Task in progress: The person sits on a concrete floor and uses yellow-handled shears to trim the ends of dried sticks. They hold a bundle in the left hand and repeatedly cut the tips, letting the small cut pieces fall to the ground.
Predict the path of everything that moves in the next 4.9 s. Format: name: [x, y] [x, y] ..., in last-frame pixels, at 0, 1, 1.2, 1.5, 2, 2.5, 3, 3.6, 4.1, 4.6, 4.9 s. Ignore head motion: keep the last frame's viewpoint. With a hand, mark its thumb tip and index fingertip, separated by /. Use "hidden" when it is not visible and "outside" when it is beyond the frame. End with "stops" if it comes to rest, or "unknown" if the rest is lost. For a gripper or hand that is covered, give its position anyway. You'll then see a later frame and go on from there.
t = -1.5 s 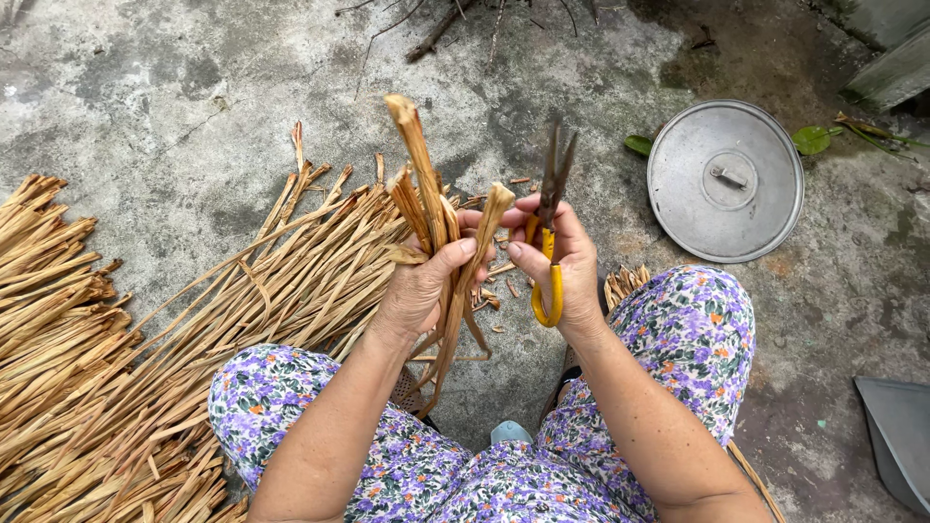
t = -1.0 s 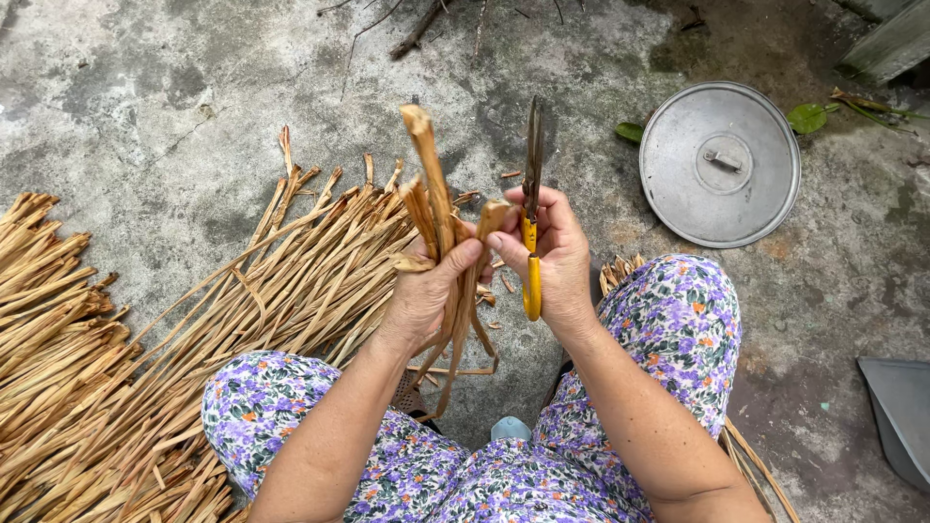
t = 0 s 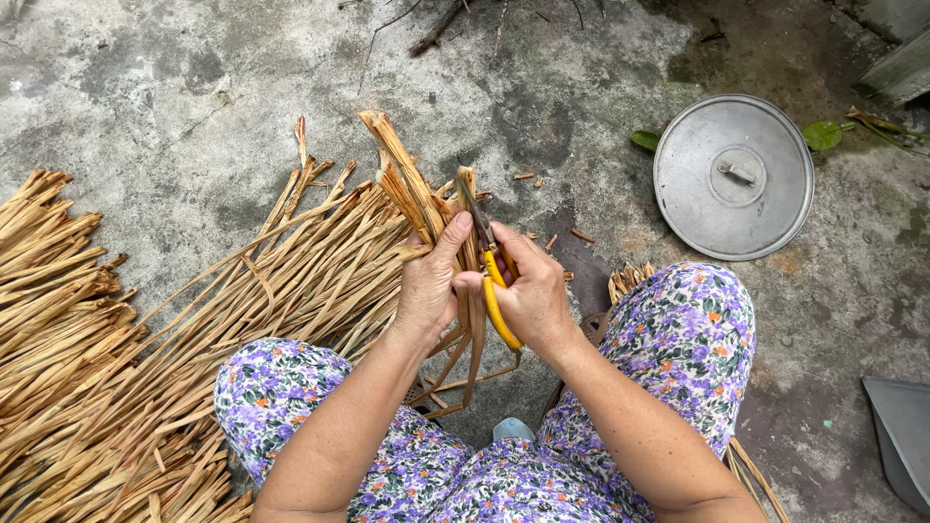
yellow-handled shears: [488, 254] [567, 200] [569, 204] [557, 209] [553, 250] [535, 256] [529, 257] [541, 245] [504, 261] [511, 257] [539, 245]
bundle of dried sticks: [448, 254] [498, 273] [490, 269] [468, 267] [413, 253] [411, 256] [402, 251] [412, 252] [446, 260] [449, 262] [457, 265]
left hand: [461, 221]/[460, 215] [527, 275]/[528, 229] [504, 258]/[522, 238] [497, 252]/[497, 238] [455, 239]/[454, 223] [454, 241]/[452, 224] [446, 239]/[445, 223] [447, 236]/[446, 217] [470, 232]/[469, 220] [472, 231]/[470, 222] [479, 227]/[475, 216]
right hand: [456, 284]/[486, 222] [527, 218]/[548, 181] [534, 220]/[549, 182] [526, 233]/[535, 200] [527, 288]/[538, 220] [511, 287]/[519, 248] [504, 285]/[512, 256] [508, 270]/[520, 236] [469, 297]/[502, 221] [484, 266]/[497, 233] [498, 260]/[513, 227]

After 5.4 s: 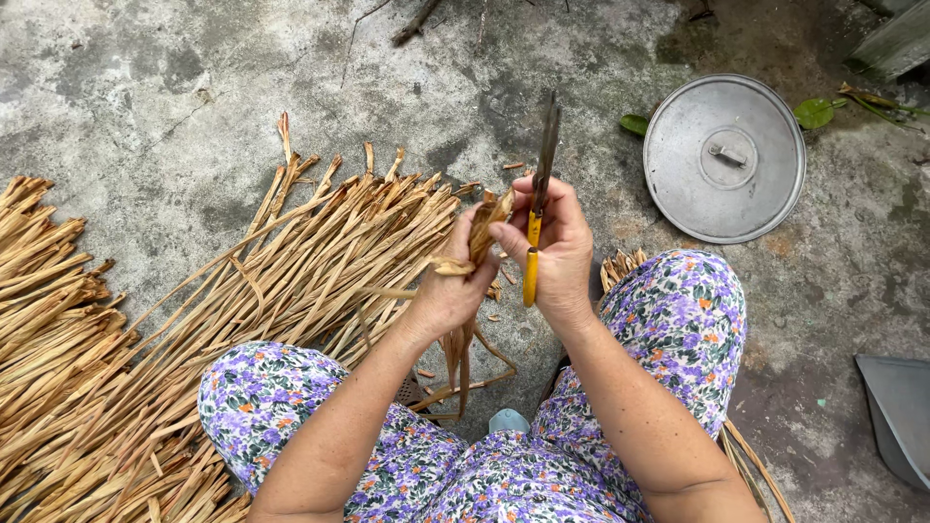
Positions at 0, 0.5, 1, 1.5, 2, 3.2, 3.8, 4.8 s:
yellow-handled shears: [536, 212] [551, 210] [557, 202] [550, 216] [560, 210] [509, 253] [503, 255] [552, 222]
bundle of dried sticks: [468, 269] [477, 284] [468, 268] [473, 272] [499, 286] [445, 260] [446, 264] [461, 274]
left hand: [504, 258]/[490, 208] [473, 255]/[503, 243] [477, 239]/[488, 233] [472, 233]/[486, 219] [504, 263]/[505, 252] [463, 231]/[460, 214] [464, 231]/[467, 218] [500, 270]/[495, 245]
right hand: [490, 232]/[516, 190] [510, 230]/[525, 196] [526, 213]/[537, 187] [529, 216]/[532, 203] [543, 204]/[545, 194] [475, 284]/[505, 214] [475, 278]/[488, 233] [511, 243]/[534, 207]

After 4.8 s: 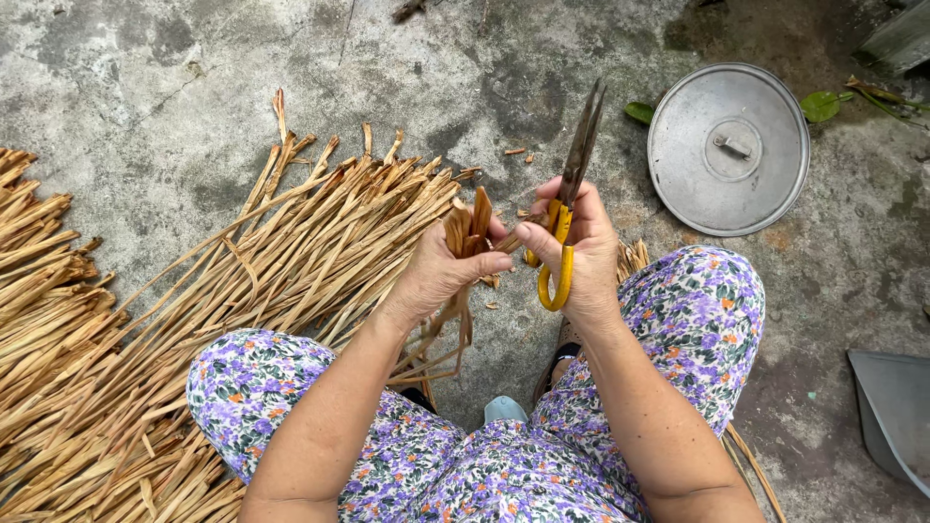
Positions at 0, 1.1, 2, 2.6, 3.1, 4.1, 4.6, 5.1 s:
yellow-handled shears: [561, 209] [518, 240] [548, 210] [496, 245] [493, 243] [532, 233] [769, 329] outside
bundle of dried sticks: [464, 261] [410, 246] [464, 251] [440, 244] [445, 243] [503, 198] [748, 299] outside
left hand: [505, 258]/[499, 232] [449, 214]/[445, 198] [501, 244]/[488, 224] [459, 216]/[457, 193] [463, 214]/[459, 193] [522, 258]/[482, 153] [439, 225]/[433, 181] [396, 248]/[384, 228]
right hand: [517, 230]/[542, 193] [495, 262]/[498, 230] [510, 229]/[529, 190] [463, 267]/[497, 203] [459, 261]/[480, 217] [492, 209]/[510, 176] unknown

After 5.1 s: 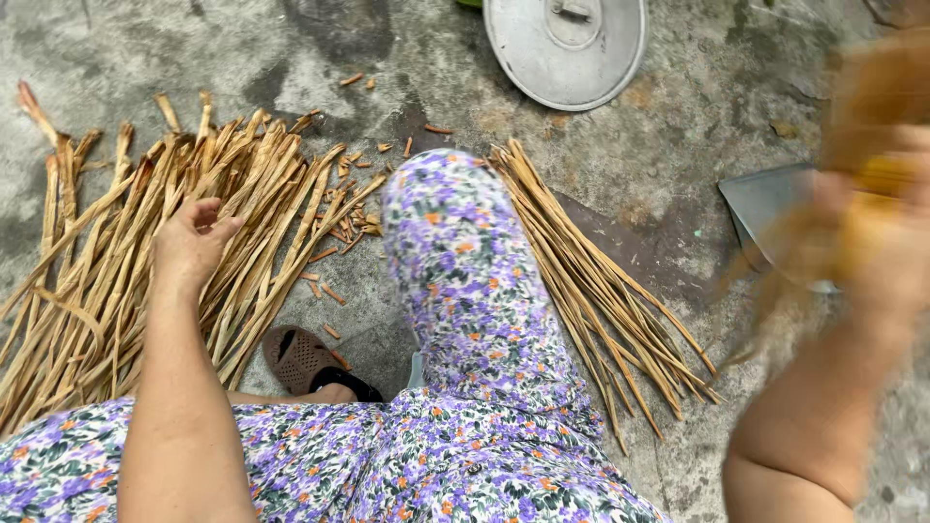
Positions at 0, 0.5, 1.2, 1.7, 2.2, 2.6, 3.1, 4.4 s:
yellow-handled shears: [869, 211] [786, 170] [712, 133] [638, 20] [342, 76] [302, 112] [369, 76] [354, 36]
bundle of dried sticks: hidden hidden [293, 259] [270, 172] [277, 124] [269, 154] [295, 183] [293, 176]
left hand: [240, 226]/[219, 209] [208, 268]/[189, 260] [300, 263]/[275, 240] [286, 188]/[271, 176] [318, 179]/[325, 174] [329, 170]/[283, 98] [333, 213]/[316, 159] [325, 183]/[327, 150]
right hand: [738, 181]/[777, 134] [522, 231]/[522, 224] [697, 147]/[700, 140] [608, 59]/[617, 12] [284, 79]/[274, 32] [269, 144]/[251, 64] [378, 123]/[349, 31] [330, 57]/outside

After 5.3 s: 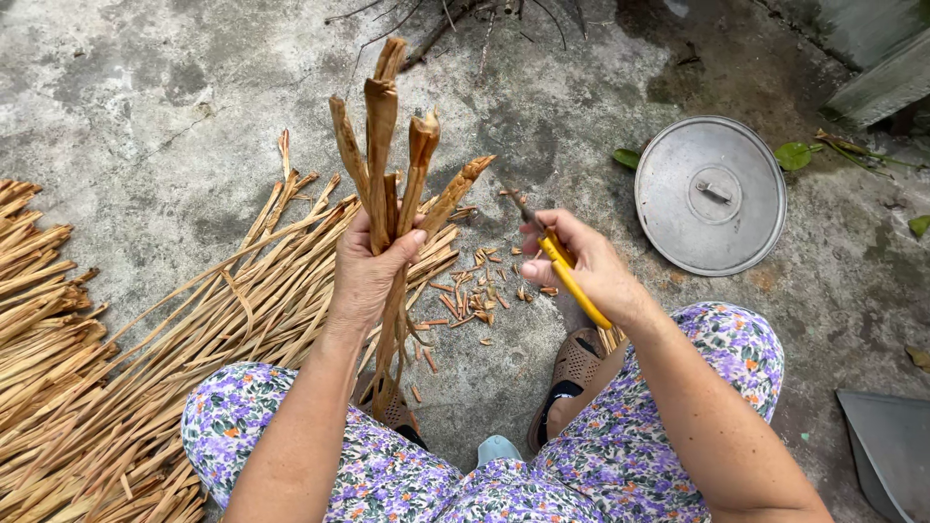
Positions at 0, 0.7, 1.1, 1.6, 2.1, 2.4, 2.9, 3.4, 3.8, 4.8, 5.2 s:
yellow-handled shears: [549, 247] [552, 239] [545, 246] [563, 218] [572, 211] [570, 213] [513, 249] [514, 242] [527, 253] [565, 208] [596, 196]
bundle of dried sticks: [392, 247] [394, 250] [398, 255] [457, 277] [473, 285] [465, 270] [454, 261] [459, 264] [461, 270] [471, 281] [479, 288]
left hand: [421, 236]/[411, 211] [428, 248]/[420, 219] [427, 255]/[429, 246] [484, 304]/[487, 261] [500, 327]/[503, 259] [486, 267]/[491, 238] [465, 249]/[479, 248] [472, 252]/[484, 251] [483, 259]/[486, 233] [498, 278]/[500, 255] [488, 267]/[517, 272]
right hand: [525, 266]/[528, 229] [524, 271]/[531, 233] [516, 284]/[525, 221] [527, 237]/[542, 197] [535, 233]/[546, 197] [529, 226]/[546, 193] [480, 274]/[503, 218] [492, 251]/[497, 235] [496, 262]/[510, 228] [529, 224]/[546, 191] [557, 216]/[570, 180]

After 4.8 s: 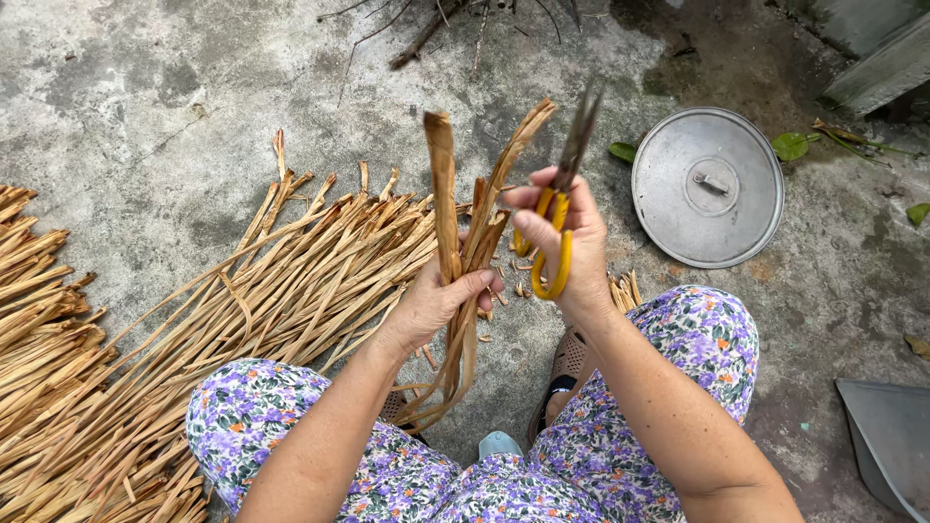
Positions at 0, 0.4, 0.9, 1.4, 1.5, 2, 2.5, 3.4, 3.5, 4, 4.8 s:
yellow-handled shears: [555, 200] [586, 188] [562, 199] [518, 229] [513, 234] [515, 227] [513, 229] [506, 227] [490, 237] [480, 247] [514, 228]
bundle of dried sticks: [464, 276] [472, 282] [460, 268] [435, 255] [438, 256] [440, 258] [458, 265] [432, 258] [427, 253] [431, 258] [453, 263]
left hand: [490, 273]/[493, 250] [480, 262]/[510, 266] [479, 269]/[488, 262] [441, 230]/[456, 244] [447, 232]/[461, 248] [451, 235]/[462, 251] [474, 245]/[481, 216] [450, 241]/[449, 228] [442, 236]/[441, 225] [447, 236]/[447, 228] [470, 249]/[473, 237]
right hand: [520, 217]/[536, 183] [547, 209]/[559, 172] [531, 226]/[536, 187] [485, 242]/[502, 194] [479, 248]/[495, 200] [491, 234]/[495, 221] [480, 239]/[492, 206] [472, 255]/[492, 197] [463, 273]/[488, 202] [454, 278]/[478, 219] [482, 242]/[502, 198]

